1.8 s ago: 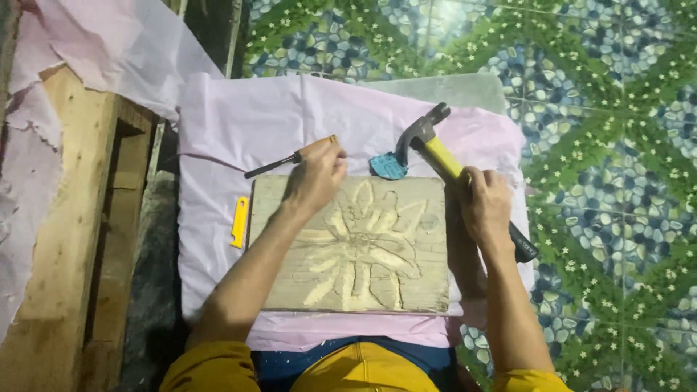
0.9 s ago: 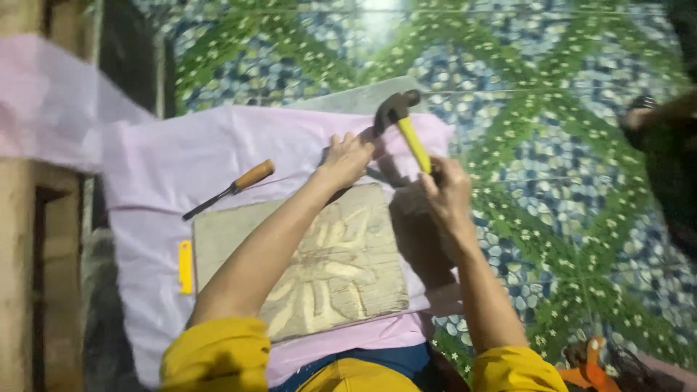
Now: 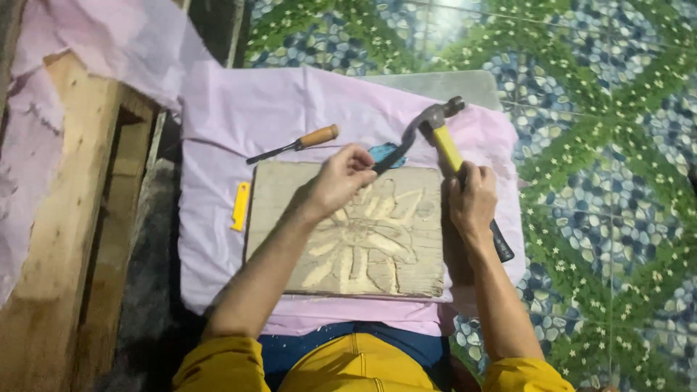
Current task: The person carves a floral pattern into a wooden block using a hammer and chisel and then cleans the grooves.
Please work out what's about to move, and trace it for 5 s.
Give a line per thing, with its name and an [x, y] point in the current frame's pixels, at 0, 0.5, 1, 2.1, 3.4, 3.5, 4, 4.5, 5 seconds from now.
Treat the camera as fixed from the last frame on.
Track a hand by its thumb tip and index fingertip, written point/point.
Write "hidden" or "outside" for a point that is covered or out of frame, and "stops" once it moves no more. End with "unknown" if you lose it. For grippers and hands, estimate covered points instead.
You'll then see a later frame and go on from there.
small carving knife with brown handle: [381, 166] [407, 222] [402, 226] [417, 189] [411, 189] [413, 189] [427, 191] [419, 199] [430, 203]
left hand: [374, 176]/[371, 162] [412, 235]/[407, 230] [407, 238]/[403, 234] [361, 161]/[358, 158] [363, 162]/[359, 157] [363, 163]/[358, 158] [364, 163]/[359, 157] [364, 163]/[360, 157] [360, 158]/[355, 153]
right hand: [453, 182]/[460, 172] [399, 256]/[411, 212] [398, 250]/[399, 212] [399, 180]/[392, 177] [392, 180]/[387, 181] [393, 182]/[391, 182] [403, 184]/[402, 182] [399, 189]/[396, 188] [410, 199]/[407, 200]

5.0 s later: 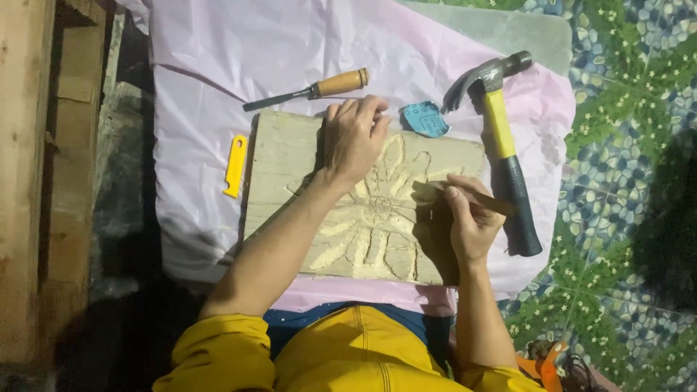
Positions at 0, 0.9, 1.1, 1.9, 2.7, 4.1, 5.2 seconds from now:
small carving knife with brown handle: [470, 195] [440, 218] [433, 218] [463, 229] [431, 212] [426, 239] [417, 237]
right hand: [450, 187]/[445, 186] [415, 210]/[412, 207] [409, 211]/[405, 206] [441, 222]/[442, 214] [407, 208]/[406, 199] [400, 239]/[398, 232] [391, 233]/[393, 223]

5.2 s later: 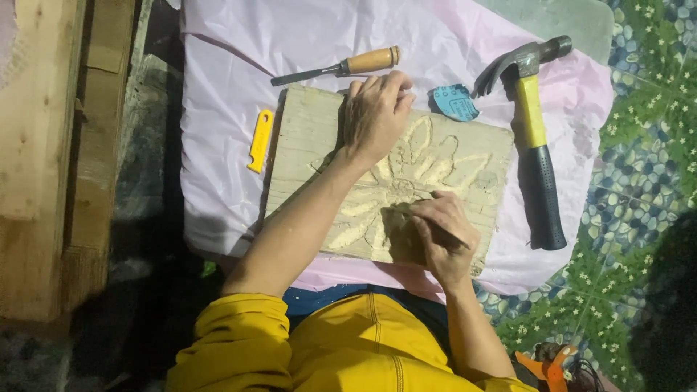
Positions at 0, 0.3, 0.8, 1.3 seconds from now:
small carving knife with brown handle: [435, 226] [424, 226] [446, 220] [428, 212]
right hand: [408, 221]/[410, 211] [397, 223]/[397, 214] [422, 218]/[421, 213] [396, 201]/[393, 199]

